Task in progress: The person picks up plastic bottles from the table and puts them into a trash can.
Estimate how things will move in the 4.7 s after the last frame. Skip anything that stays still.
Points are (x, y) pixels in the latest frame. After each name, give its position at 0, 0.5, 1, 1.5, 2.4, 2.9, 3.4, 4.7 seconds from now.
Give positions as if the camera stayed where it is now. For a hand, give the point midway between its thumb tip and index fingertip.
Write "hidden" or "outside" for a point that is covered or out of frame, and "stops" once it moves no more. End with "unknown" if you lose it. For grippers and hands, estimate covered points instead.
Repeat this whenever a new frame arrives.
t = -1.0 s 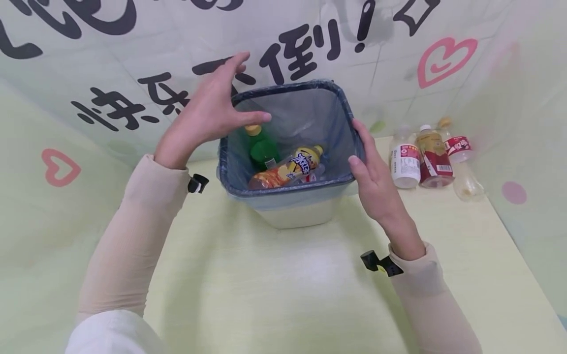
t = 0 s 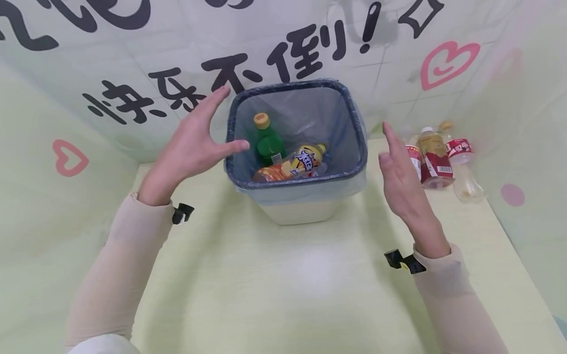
clear bottle with red label and yellow cap: (462, 161) (462, 161) (462, 161) (462, 161) (448, 150) (448, 151) hidden (435, 121)
left hand: (232, 116) (236, 129) (242, 134) (249, 140) (250, 141) unknown
right hand: (373, 136) (407, 136) (442, 137) (459, 142) (459, 154) (456, 160) unknown

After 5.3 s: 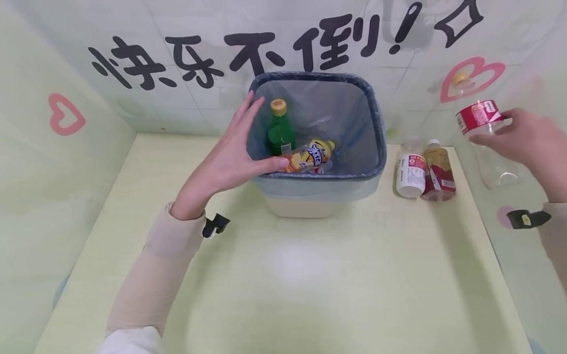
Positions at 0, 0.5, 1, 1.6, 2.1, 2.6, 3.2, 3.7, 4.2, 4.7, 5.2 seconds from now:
clear bottle with red label and yellow cap: (483, 129) (494, 119) (499, 102) (515, 85) (513, 65) (511, 43) (456, 44) (388, 62) (365, 70) (336, 72) (326, 71)
right hand: (481, 128) (492, 116) (495, 101) (512, 79) unknown

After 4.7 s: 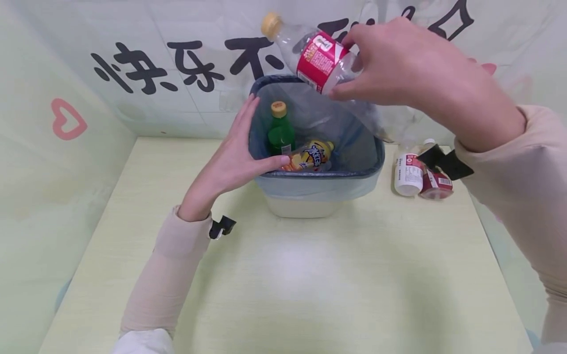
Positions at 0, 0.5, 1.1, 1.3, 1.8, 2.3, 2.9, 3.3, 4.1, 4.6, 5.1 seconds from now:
clear bottle with red label and yellow cap: (335, 74) (325, 73) (333, 76) (337, 84) (342, 89) (351, 92) (345, 115) (303, 166) stops
right hand: (333, 72) (322, 68) (332, 73) (331, 83) (334, 90) (340, 91) (345, 99) (348, 97) (360, 98) (396, 97) (417, 101)

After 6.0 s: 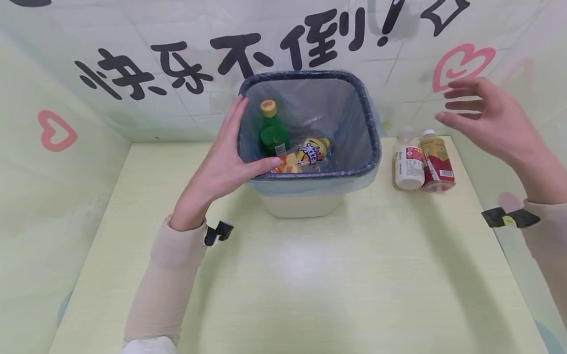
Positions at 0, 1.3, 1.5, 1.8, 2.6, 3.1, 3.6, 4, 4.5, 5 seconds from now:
bottle with white label: (409, 163) (409, 163) (409, 163) (409, 163) (409, 163) (402, 164) (395, 164) (401, 163) (416, 144) (418, 134)
right hand: (435, 100) (421, 120) (417, 124) (415, 128) (402, 143) unknown

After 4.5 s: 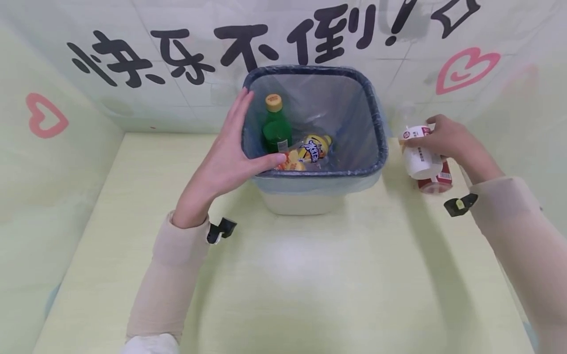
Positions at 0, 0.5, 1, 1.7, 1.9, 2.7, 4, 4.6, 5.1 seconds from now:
bottle with white label: (419, 147) (423, 137) (429, 111) (418, 78) (412, 72) (367, 78) (325, 144) stops
right hand: (406, 134) (410, 121) (419, 96) (408, 61) (402, 53) (354, 58) (385, 72) (422, 95) (430, 105)

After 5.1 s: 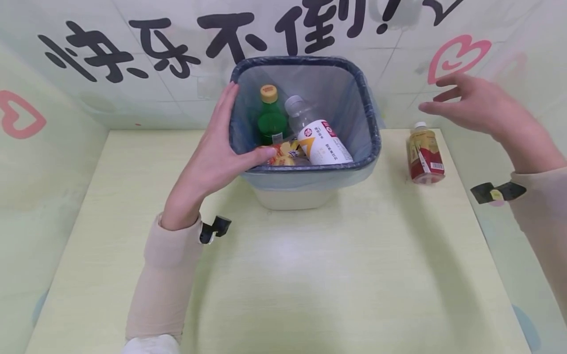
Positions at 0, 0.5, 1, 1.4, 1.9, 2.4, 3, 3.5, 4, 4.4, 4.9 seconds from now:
bottle with gold and dark red label: (425, 154) (425, 154) (425, 154) (425, 154) (425, 154) (423, 153) (421, 153) (427, 151) (443, 130) (443, 128) (449, 115)
right hand: (422, 94) (439, 104) (440, 116) (431, 132) (426, 144) (418, 162) (419, 161) (422, 159) (439, 135) (442, 132) (453, 121)

